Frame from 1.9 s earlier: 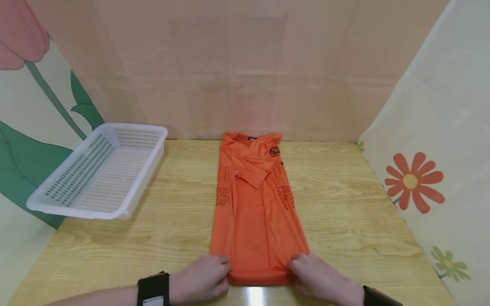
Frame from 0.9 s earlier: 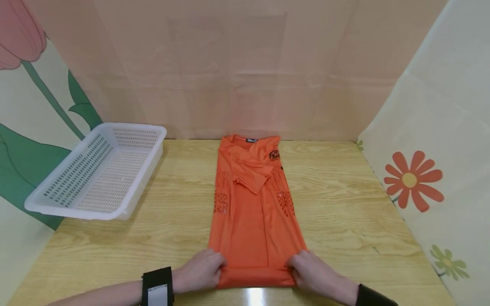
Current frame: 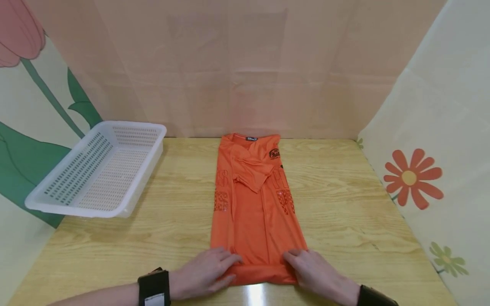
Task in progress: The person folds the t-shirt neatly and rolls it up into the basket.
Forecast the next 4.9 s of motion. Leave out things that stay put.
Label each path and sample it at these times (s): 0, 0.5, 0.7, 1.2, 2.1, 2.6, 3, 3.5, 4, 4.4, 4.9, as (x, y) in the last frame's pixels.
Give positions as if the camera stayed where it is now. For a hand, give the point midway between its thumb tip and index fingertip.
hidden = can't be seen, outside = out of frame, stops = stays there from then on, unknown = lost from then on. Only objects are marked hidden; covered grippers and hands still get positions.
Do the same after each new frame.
left hand: (252, 270) (246, 270) (244, 269) (245, 275) (247, 265) (247, 263) (238, 266) (243, 261) (241, 268) (240, 258) (242, 255)
right hand: (305, 269) (293, 270) (296, 275) (299, 276) (300, 264) (296, 267) (299, 267) (300, 261) (301, 259) (293, 261) (295, 261)

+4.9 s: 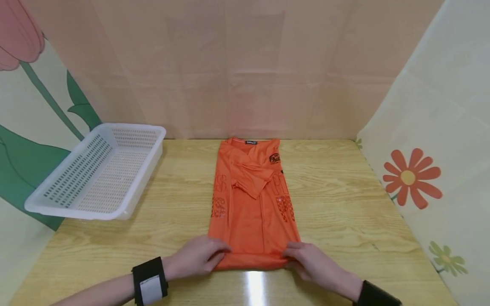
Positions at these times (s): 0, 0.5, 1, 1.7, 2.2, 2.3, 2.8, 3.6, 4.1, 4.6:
left hand: (241, 257) (245, 264) (244, 254) (243, 258) (244, 267) (244, 265) (244, 256) (244, 261) (241, 250) (240, 248)
right hand: (295, 263) (295, 257) (290, 259) (292, 258) (292, 252) (292, 252) (287, 257) (293, 253) stops

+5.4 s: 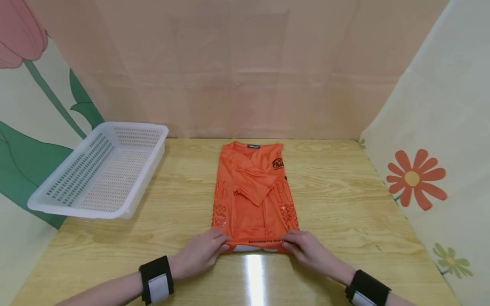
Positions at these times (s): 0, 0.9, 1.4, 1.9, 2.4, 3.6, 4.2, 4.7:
left hand: (244, 247) (245, 242) (242, 241) (241, 236) (246, 234) (248, 229) (245, 226) (245, 225)
right hand: (292, 244) (300, 241) (295, 240) (293, 235) (295, 235) (286, 229) (289, 226) (289, 225)

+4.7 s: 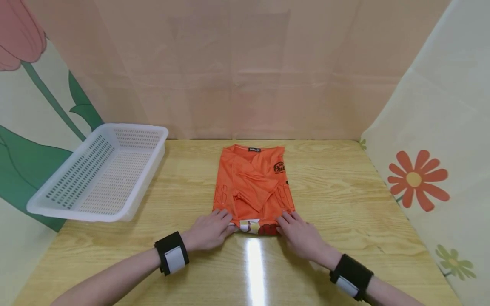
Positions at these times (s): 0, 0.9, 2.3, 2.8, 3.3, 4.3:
orange t-shirt: (253, 191) (253, 189) (252, 183) (252, 182) stops
left hand: (246, 227) (249, 220) (249, 212) (252, 209) (252, 206) (252, 200)
right hand: (291, 227) (289, 222) (281, 212) (283, 211) (282, 208) (284, 201)

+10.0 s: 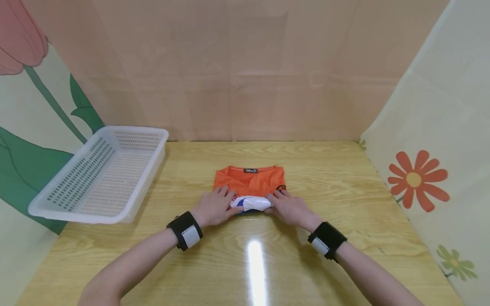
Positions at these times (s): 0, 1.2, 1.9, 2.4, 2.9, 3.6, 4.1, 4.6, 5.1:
orange t-shirt: (250, 190) (249, 190) (249, 191) (250, 193) (251, 194) (249, 195) (250, 196) (249, 200) (249, 201)

